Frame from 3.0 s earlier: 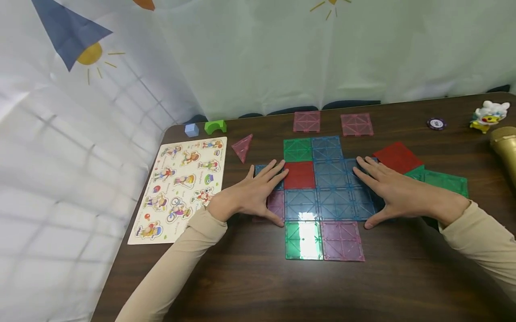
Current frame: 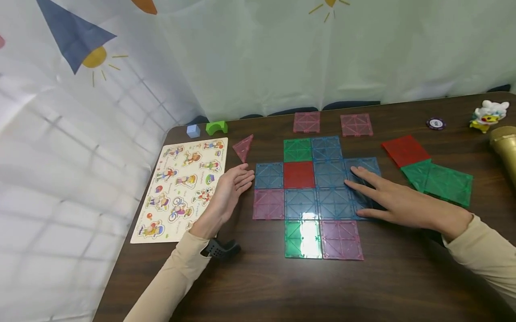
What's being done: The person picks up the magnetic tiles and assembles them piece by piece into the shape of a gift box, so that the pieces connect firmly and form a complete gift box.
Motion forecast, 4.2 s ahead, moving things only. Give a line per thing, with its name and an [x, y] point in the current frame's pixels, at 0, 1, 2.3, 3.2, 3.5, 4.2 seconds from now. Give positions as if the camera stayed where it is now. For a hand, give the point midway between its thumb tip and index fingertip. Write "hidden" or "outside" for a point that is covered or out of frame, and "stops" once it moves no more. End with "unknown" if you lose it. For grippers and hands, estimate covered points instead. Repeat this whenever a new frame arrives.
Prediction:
left hand: [237, 167] [258, 169] [271, 170] stops
right hand: [346, 200] [342, 204] [309, 234] [345, 172] [370, 165] [379, 150]

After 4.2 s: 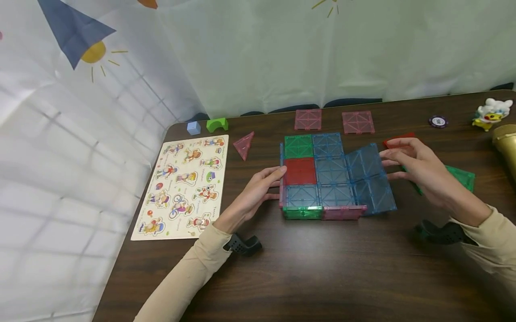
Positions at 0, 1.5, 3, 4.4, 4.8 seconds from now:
left hand: [275, 169] [303, 184] [294, 163] [272, 136] [281, 139]
right hand: [381, 148] [349, 167] [351, 144] [343, 129] [339, 135]

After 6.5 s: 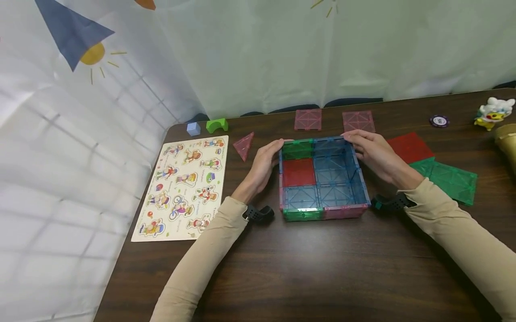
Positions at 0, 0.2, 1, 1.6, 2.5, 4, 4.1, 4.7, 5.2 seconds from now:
pink square magnetic tile: [358, 122] [358, 122] [356, 124] [366, 112] [333, 151] stops
pink square magnetic tile: [308, 120] [308, 120] [308, 120] [308, 120] [308, 120] [308, 120] [308, 119] [292, 125] [290, 142]
left hand: [280, 141] [280, 142] [280, 144] [279, 144] [278, 144] [296, 120] [298, 120] [282, 125] [281, 142]
right hand: [339, 135] [342, 128] [350, 124] [358, 113] [325, 155] stops

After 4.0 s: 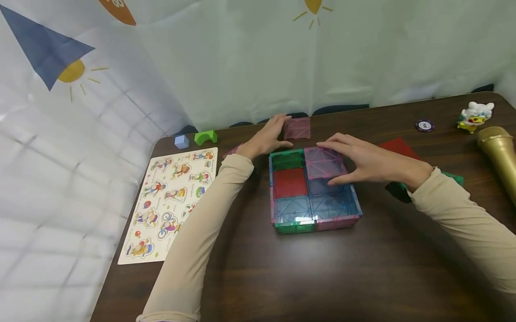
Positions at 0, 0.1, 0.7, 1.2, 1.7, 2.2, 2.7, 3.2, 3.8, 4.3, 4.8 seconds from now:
pink square magnetic tile: [297, 128] [297, 128] [281, 135] [280, 155] [290, 165] stops
red square magnetic tile: [398, 149] [398, 149] [398, 149] [398, 149] [398, 149] [398, 149] [398, 149] [393, 157] [404, 140] [414, 140] [411, 135]
green square magnetic tile: [456, 180] [456, 180] [456, 180] [456, 180] [456, 180] [456, 180] [456, 180] [456, 180] [415, 192] [408, 192] [413, 199]
green triangular magnetic tile: [412, 192] [412, 192] [412, 192] [412, 192] [412, 192] [412, 192] [412, 192] [412, 192] [398, 185] [400, 187] [391, 211]
left hand: [286, 129] [288, 129] [272, 134] [271, 154] [282, 167] stops
right hand: [318, 165] [318, 166] [318, 167] [318, 166] [318, 166] [328, 158] [393, 155] [396, 154] [404, 134] [411, 132] [407, 127]

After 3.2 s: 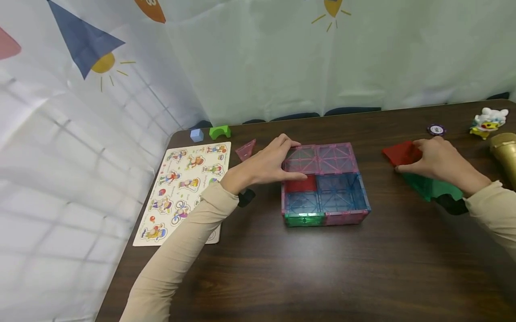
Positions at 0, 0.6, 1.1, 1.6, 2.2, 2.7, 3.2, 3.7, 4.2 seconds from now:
red square magnetic tile: [402, 154] [413, 138] [424, 139] [421, 135] [350, 190] [342, 191] stops
green square magnetic tile: [446, 190] [422, 185] [416, 189] [421, 198] [421, 198] [421, 198] [421, 198] [421, 198] [416, 199]
green triangular magnetic tile: [419, 184] [405, 171] [407, 173] [396, 189] [396, 189] [396, 189] [396, 189] [396, 189] [407, 189]
left hand: [296, 161] [296, 161] [295, 160] [295, 161] [295, 161] [296, 161] [296, 159] [305, 206] [301, 222]
right hand: [407, 155] [415, 135] [422, 134] [418, 129] [345, 192] [340, 197] [346, 201] [402, 191] [406, 199]

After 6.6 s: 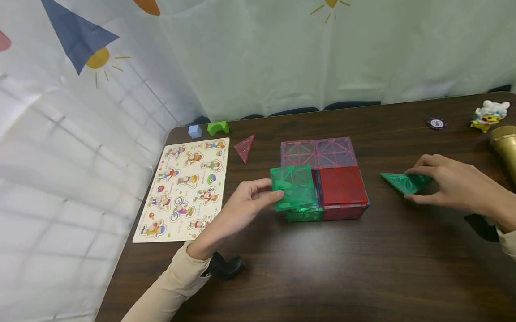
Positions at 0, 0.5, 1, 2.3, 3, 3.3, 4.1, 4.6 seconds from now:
green square magnetic tile: [293, 187] [300, 190] [307, 195] [302, 190] stops
left hand: [279, 191] [284, 195] [285, 193] [285, 146] [274, 159] stops
right hand: [407, 188] [360, 180] [302, 196] [300, 196] [352, 160] [350, 166] [379, 178] [398, 188]

